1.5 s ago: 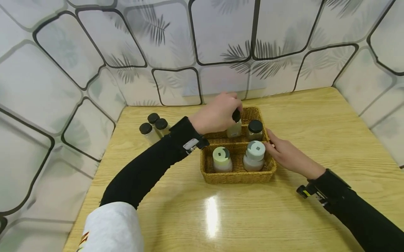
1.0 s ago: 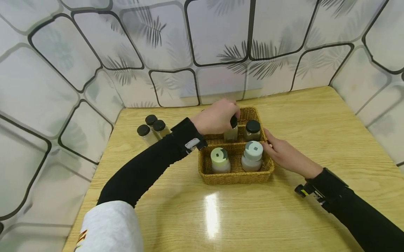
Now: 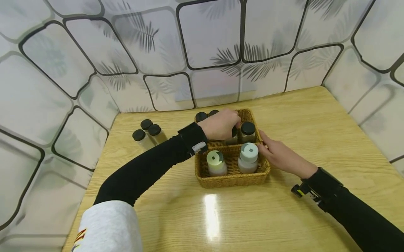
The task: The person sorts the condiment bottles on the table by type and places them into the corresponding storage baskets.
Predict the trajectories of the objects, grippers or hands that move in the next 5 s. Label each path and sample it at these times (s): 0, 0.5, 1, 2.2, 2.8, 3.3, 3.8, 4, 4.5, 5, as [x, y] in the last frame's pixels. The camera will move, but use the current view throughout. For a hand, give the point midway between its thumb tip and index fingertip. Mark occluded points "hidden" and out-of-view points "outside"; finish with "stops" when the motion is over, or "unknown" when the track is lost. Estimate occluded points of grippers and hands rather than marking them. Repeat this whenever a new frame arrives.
left hand: [235, 131] [232, 131] [231, 131] [192, 116] [166, 125] [159, 128] stops

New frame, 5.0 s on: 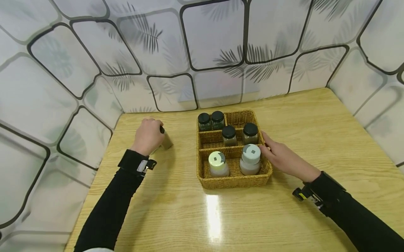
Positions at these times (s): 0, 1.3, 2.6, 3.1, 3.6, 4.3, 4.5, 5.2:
black-lidded jar of tan powder: [165, 139] [167, 135] [179, 127] [189, 124] [202, 127] [206, 135] [207, 136] [209, 138]
left hand: [161, 129] [166, 125] [180, 118] [189, 115] [202, 118] [208, 128] [210, 131] [212, 134]

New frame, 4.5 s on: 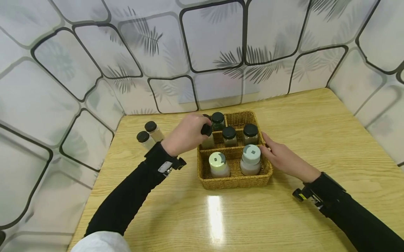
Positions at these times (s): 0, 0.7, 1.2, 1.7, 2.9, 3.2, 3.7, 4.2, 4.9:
left hand: [210, 132] [212, 135] [213, 138] [213, 139] [207, 133] [190, 129] [180, 132] [168, 130] [153, 130]

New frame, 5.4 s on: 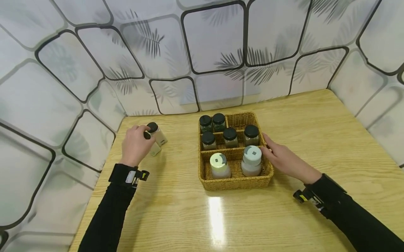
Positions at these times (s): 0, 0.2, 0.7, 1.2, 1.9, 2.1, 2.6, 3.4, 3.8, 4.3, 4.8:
black-lidded jar of white seasoning: [152, 144] [152, 144] [152, 144] [151, 144] [151, 144] [151, 144] [152, 144] [156, 136] [169, 121] [193, 104] [211, 99]
left hand: [152, 132] [150, 133] [149, 133] [149, 135] [149, 135] [149, 135] [151, 135] [156, 125] [168, 109] [194, 93] [212, 86]

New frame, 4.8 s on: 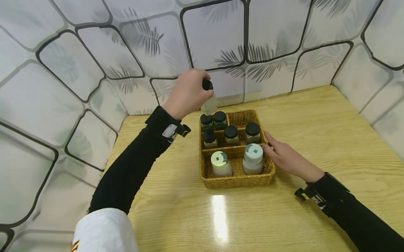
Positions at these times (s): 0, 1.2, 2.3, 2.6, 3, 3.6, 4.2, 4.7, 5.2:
black-lidded jar of white seasoning: [208, 97] [238, 98] [243, 116] [245, 116] [248, 118] stops
left hand: [211, 84] [245, 88] [246, 108] [247, 110] [250, 111] [254, 115] [256, 116] [255, 115] [252, 103]

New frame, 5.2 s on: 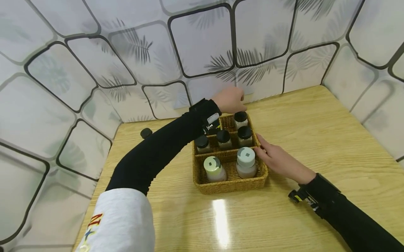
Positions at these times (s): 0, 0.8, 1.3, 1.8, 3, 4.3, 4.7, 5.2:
black-lidded labeled jar of white seasoning: [146, 134] [146, 134] [146, 134] [146, 134] [148, 140] [159, 119] [163, 115] [174, 105]
left hand: [242, 106] [216, 97] [188, 104] [164, 115] [151, 133] [169, 107] [175, 103] [187, 93]

